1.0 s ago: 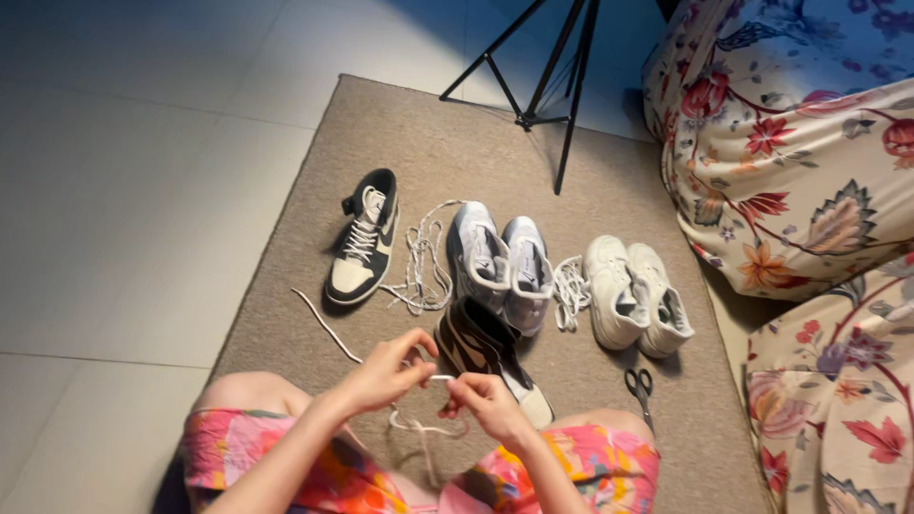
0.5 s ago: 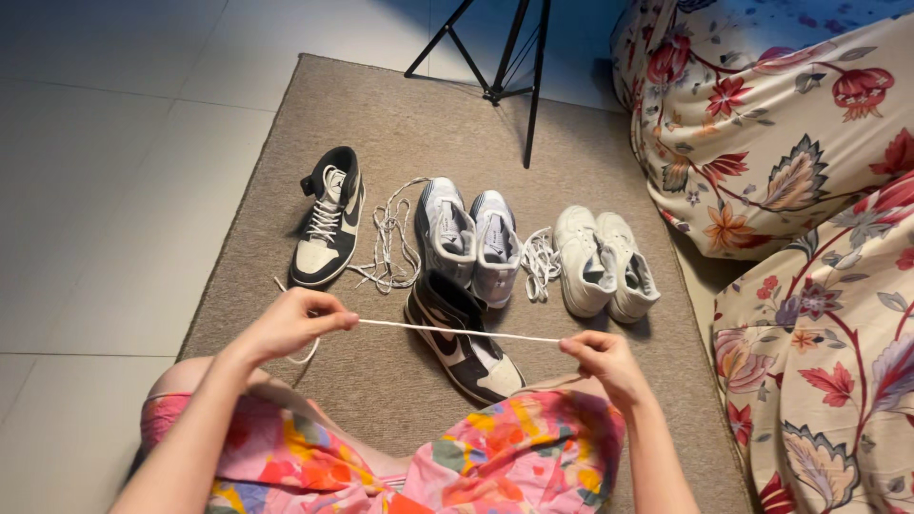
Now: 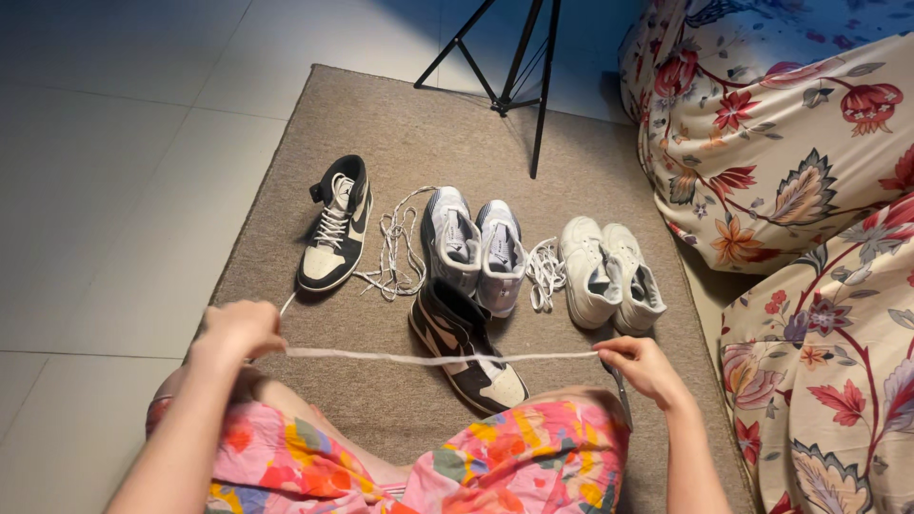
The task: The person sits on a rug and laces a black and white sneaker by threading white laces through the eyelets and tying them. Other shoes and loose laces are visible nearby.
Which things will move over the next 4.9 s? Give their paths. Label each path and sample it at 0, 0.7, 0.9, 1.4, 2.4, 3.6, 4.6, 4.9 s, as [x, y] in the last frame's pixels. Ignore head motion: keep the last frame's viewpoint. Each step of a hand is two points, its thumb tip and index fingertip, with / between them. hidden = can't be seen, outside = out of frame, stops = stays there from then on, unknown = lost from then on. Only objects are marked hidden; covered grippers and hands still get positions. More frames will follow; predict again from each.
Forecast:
black and white sneaker: [464, 348] [430, 347] [410, 359] [411, 370] [406, 373] [404, 373] [407, 364] [407, 363]
white shoelace: [428, 360] [472, 371] [463, 389] [456, 389] [450, 394] [453, 392] [456, 385] [458, 383]
left hand: [295, 346]/[280, 335] [418, 357]/[416, 335] [409, 377]/[398, 362] [416, 353]/[416, 347] [409, 345]/[417, 337] [425, 345]/[427, 340] stops
right hand: [601, 356]/[597, 350] [670, 319]/[675, 317] [696, 302]/[693, 297] [526, 327]/[521, 304] [429, 354]/[429, 352] [440, 344]/[438, 337] [440, 342]/[443, 337] [446, 339]/[437, 335]

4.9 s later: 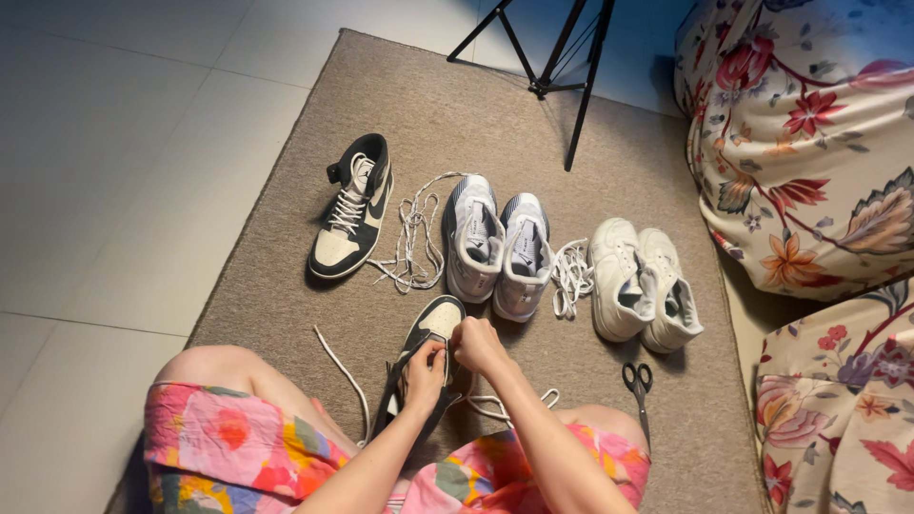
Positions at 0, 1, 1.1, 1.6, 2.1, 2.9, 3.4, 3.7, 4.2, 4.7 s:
black and white sneaker: [418, 374] [418, 377] [417, 379] [423, 379] [420, 386] [422, 393] [416, 394] [412, 395] [416, 390] [402, 392]
white shoelace: [471, 400] [462, 404] [465, 406] [475, 412] [469, 415] [466, 412] [391, 327] [410, 321] [446, 355] [405, 341]
left hand: [441, 353]/[443, 348] [444, 346]/[443, 345] [443, 350]/[442, 348] [440, 353]/[438, 352] [444, 365]/[451, 357] [427, 366]/[426, 361] [383, 320]/[373, 330] [407, 319]/[400, 316] [412, 350]/[408, 336] [399, 351]/[395, 342]
right hand: [462, 351]/[454, 346] [453, 349]/[456, 351] [453, 343]/[458, 351] [447, 357]/[456, 363] [443, 369]/[453, 366] [454, 359]/[459, 360] [421, 358]/[432, 313] [418, 324]/[412, 324] [453, 333]/[452, 339] [411, 346]/[409, 334]

